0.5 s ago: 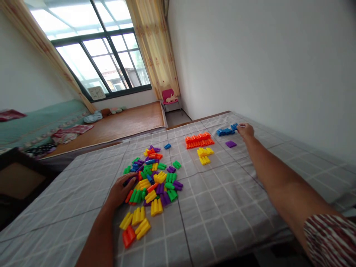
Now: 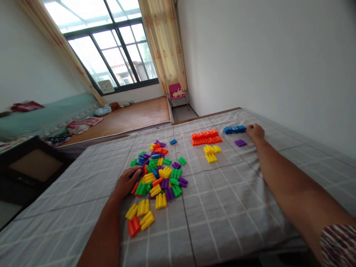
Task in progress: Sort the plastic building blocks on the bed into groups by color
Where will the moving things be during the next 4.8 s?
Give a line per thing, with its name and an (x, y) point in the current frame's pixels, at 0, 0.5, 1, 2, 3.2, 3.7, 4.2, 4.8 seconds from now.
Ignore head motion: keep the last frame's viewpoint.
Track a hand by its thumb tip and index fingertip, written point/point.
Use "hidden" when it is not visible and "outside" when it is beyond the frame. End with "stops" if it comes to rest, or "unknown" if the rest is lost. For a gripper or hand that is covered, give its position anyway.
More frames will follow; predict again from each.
yellow building block: (165, 172) (165, 172) (166, 174) (217, 140) (221, 159) stops
left hand: (141, 171)/(143, 168) (135, 169)/(138, 169) (127, 171)/(130, 168) (133, 169)/(138, 165) (141, 175)/(144, 170) (128, 167)/(133, 168) (127, 170)/(131, 165) (127, 170)/(132, 166)

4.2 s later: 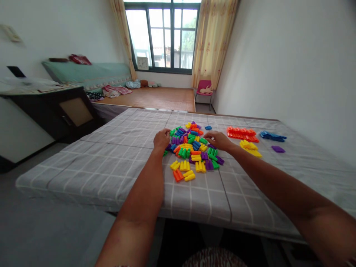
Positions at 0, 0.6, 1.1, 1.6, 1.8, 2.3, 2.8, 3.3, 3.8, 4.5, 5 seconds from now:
green building block: hidden hidden hidden (181, 156) (181, 156) (181, 154) (223, 141) (277, 159) (282, 162) (289, 166) (289, 166)
left hand: (168, 133)/(171, 131) (169, 134)/(172, 132) (170, 135)/(173, 134) (171, 136)/(173, 134) (171, 135)/(173, 134) (171, 135)/(173, 134) (171, 135)/(172, 134) (171, 135)/(172, 133) (171, 129)/(173, 127) (178, 138)/(178, 136) (173, 137)/(173, 136)
right hand: (208, 140)/(205, 140) (198, 135)/(194, 132) (201, 143)/(197, 140) (193, 149)/(187, 144) (201, 146)/(196, 142) (181, 158)/(181, 150) (220, 145)/(219, 138) (278, 157)/(278, 156) (279, 161)/(278, 158) (281, 154)/(279, 151) (209, 146)/(206, 145)

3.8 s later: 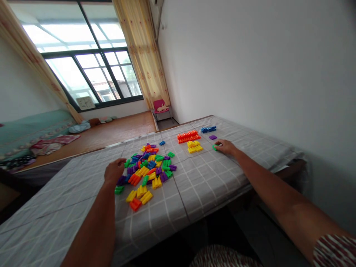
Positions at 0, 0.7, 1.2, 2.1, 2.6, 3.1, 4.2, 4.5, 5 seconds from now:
purple building block: hidden hidden hidden hidden (150, 148) (218, 129) (218, 133) (217, 134) (217, 136)
left hand: (123, 163)/(126, 160) (132, 169)/(134, 166) (126, 170)/(129, 168) (129, 170)/(132, 175) (127, 170)/(131, 173) stops
right hand: (215, 147)/(215, 145) (212, 143)/(211, 141) (162, 162)/(160, 162) (140, 161)/(135, 159) (150, 151)/(150, 148) (216, 130)/(219, 129) (218, 133)/(221, 133) (218, 134)/(221, 135) (222, 133)/(222, 136)

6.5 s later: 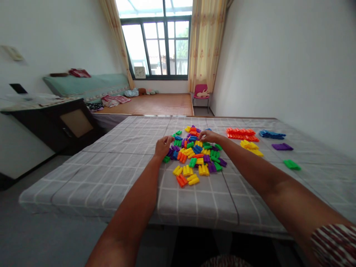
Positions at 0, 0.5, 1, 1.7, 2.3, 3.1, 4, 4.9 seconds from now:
purple building block: hidden (194, 127) (196, 129) (222, 141) (242, 129) (284, 142) (291, 144) (291, 144)
left hand: (171, 137)/(175, 140) (174, 137)/(177, 141) (174, 138)/(177, 142) (172, 138)/(174, 142) (169, 139)/(170, 141) (168, 140)/(167, 142) (176, 142)/(175, 145) (177, 144)/(178, 143)
right hand: (201, 141)/(199, 141) (199, 131)/(194, 124) (197, 134)/(196, 131) (226, 142)/(219, 139) (241, 132)/(239, 127) (283, 142)/(284, 142) (269, 131)/(266, 128) (212, 145)/(211, 143)

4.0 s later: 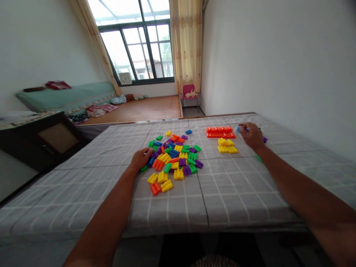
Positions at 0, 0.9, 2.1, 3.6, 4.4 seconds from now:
blue building block: hidden (187, 148) (195, 147) (262, 130) (262, 130)
left hand: (153, 150)/(154, 152) (154, 152)/(157, 150) (192, 152)/(195, 142) (191, 149)/(194, 148) (167, 126)/(169, 124)
right hand: (241, 128)/(238, 126) (189, 148)/(189, 146) (195, 150)/(191, 143) unknown

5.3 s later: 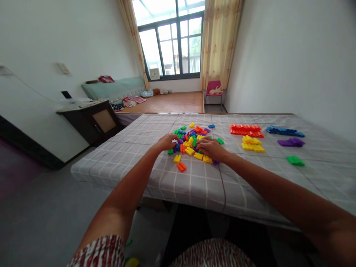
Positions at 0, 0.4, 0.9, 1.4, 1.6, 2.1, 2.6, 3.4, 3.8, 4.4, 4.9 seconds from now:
blue building block: hidden hidden (213, 134) (297, 119) (312, 129) (299, 131) stops
blue building block: hidden hidden hidden hidden hidden hidden hidden hidden hidden (203, 137) (212, 124)
left hand: (175, 145)/(180, 142) (183, 145)/(184, 139) (195, 139)/(194, 134) (176, 135)/(175, 135) (175, 135)/(174, 135) (176, 136)/(174, 136) (182, 137)/(182, 136) (180, 141)/(182, 140) stops
right hand: (199, 149)/(197, 151) (199, 147)/(196, 144) (211, 136)/(211, 134) (290, 122)/(295, 120) (307, 131)/(311, 128) (296, 132)/(296, 127) (260, 127)/(255, 123) (205, 139)/(203, 138) (194, 137)/(189, 134) (205, 134)/(203, 133) (208, 131)/(208, 127)

